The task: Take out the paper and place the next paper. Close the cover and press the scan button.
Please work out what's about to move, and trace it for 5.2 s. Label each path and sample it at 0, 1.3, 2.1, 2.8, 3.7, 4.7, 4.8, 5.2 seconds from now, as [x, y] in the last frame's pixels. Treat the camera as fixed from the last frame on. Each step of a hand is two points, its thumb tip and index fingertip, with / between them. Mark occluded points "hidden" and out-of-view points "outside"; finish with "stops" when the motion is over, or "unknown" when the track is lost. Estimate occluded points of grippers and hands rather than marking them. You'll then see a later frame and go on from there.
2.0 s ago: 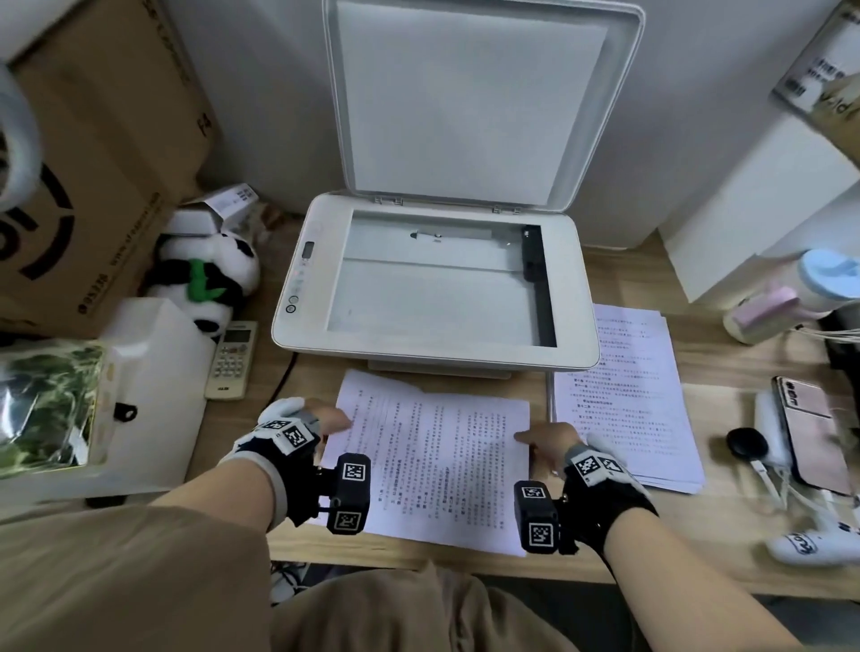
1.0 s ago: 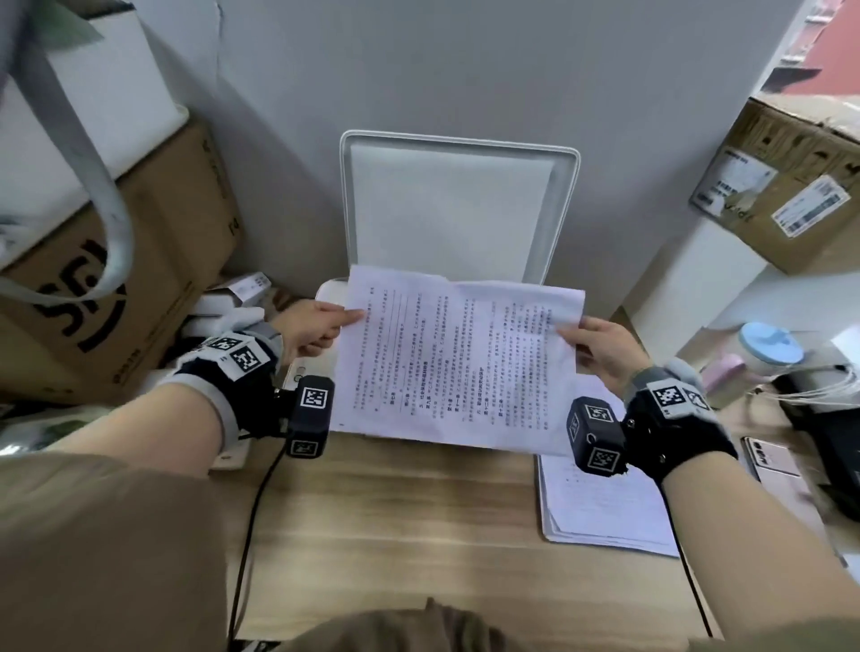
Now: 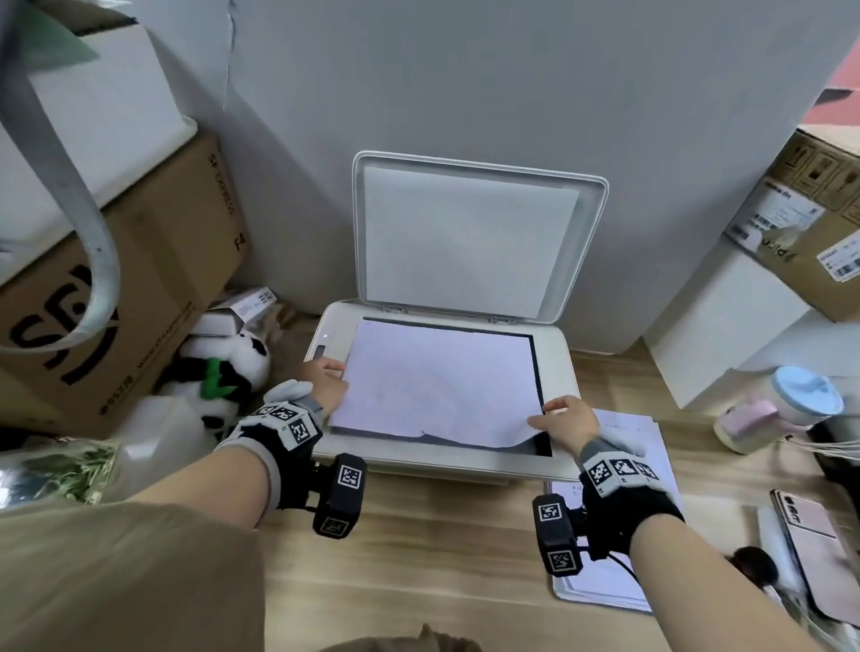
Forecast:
white HP scanner lid: [473, 239] [473, 239] [471, 242] [451, 372] [447, 382] stops
left hand: [342, 386]/[343, 372] [390, 395]/[382, 366] [346, 232]/[360, 244] [315, 359]/[324, 363] [307, 369]/[305, 374] [283, 402]/[292, 395] stops
right hand: [530, 419]/[542, 412] [510, 405]/[520, 378] [569, 362]/[560, 354] [582, 395]/[581, 412] [584, 412]/[572, 421] [592, 443]/[584, 432] stops

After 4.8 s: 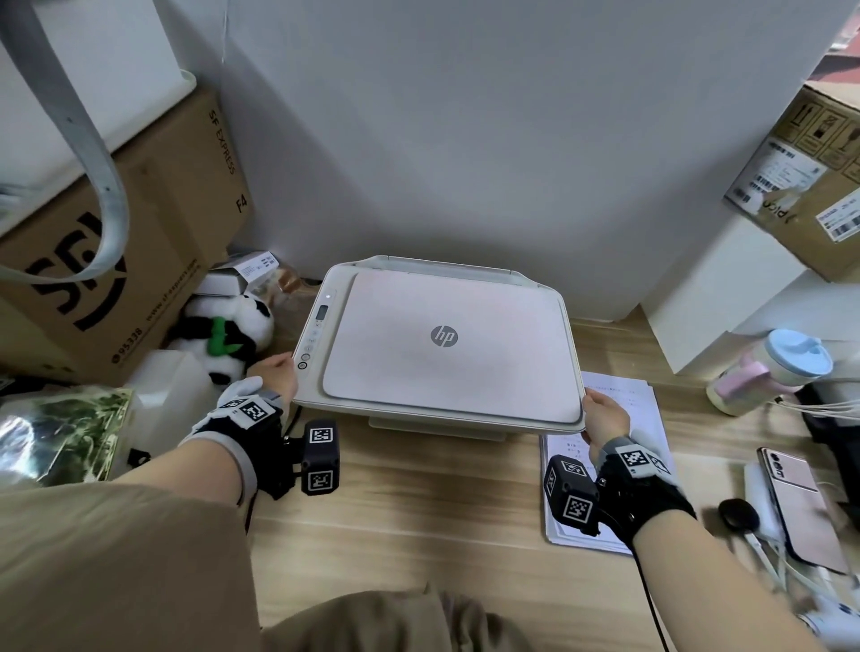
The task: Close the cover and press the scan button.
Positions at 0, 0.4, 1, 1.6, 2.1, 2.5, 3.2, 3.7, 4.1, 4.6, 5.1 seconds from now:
white HP scanner lid: [447, 341] [447, 341] [447, 341] [447, 341] [447, 341] [447, 341] [447, 341] [450, 331] [472, 243] [473, 193] [472, 194]
left hand: [286, 359]/[291, 354] [286, 357]/[291, 354] [285, 360]/[290, 353] [285, 359]/[291, 353] [284, 361]/[291, 354] [284, 361]/[291, 354] [283, 357]/[289, 353] [332, 320]/[335, 330] [320, 208]/[330, 212] [368, 185]/[373, 160] [356, 301]/[356, 302]
right hand: [586, 402]/[578, 392] [588, 400]/[581, 389] [587, 400]/[580, 388] [584, 400]/[575, 389] [587, 402]/[578, 389] [587, 403]/[578, 389] [587, 402]/[579, 389] [596, 385]/[590, 384] [600, 355]/[590, 344] [517, 344]/[534, 333] [524, 345]/[521, 340]

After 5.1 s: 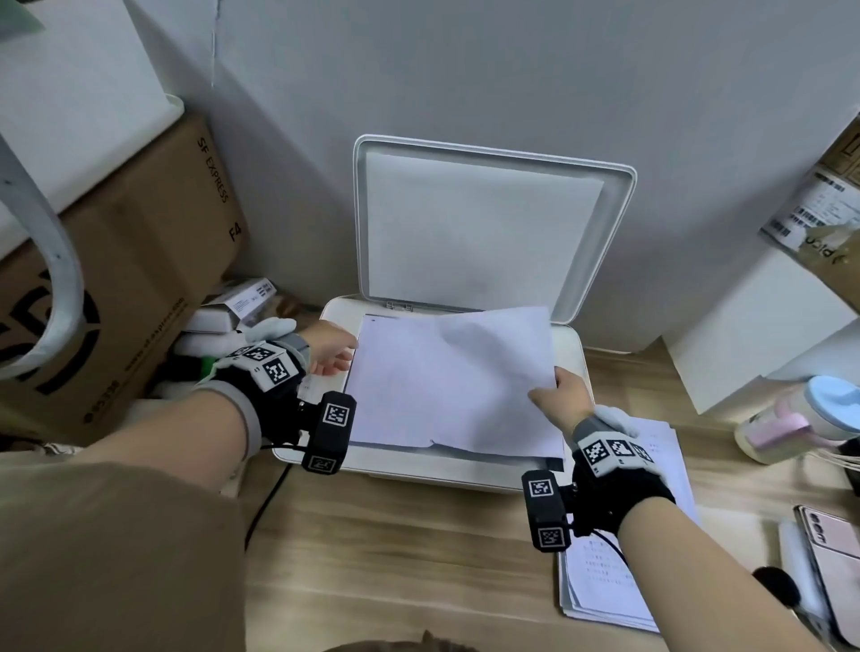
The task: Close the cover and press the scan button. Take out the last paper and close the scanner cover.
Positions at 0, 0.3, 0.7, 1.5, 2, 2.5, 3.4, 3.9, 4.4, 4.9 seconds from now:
printed sheet of paper: [454, 380] [479, 335] [467, 397] [643, 398] [649, 514] [632, 535] stops
white HP scanner lid: [484, 231] [484, 231] [484, 231] [484, 231] [484, 231] [484, 231] [486, 228] [484, 287] [458, 380] [457, 394]
left hand: [354, 344]/[354, 345] [362, 338]/[369, 335] [363, 391]/[375, 372] [402, 380]/[421, 377] [405, 395]/[426, 388] [378, 363]/[396, 354] [368, 228]/[369, 203] [319, 263]/[336, 267] [332, 370]/[328, 366] [340, 393]/[329, 386]
right hand: [537, 395]/[534, 390] [565, 368]/[567, 363] [564, 413]/[558, 404] [675, 491]/[687, 512] [640, 580]/[638, 579] [671, 510]/[657, 509] [593, 270]/[598, 251] [653, 297]/[620, 310] [599, 416]/[597, 413] [586, 428]/[585, 419]

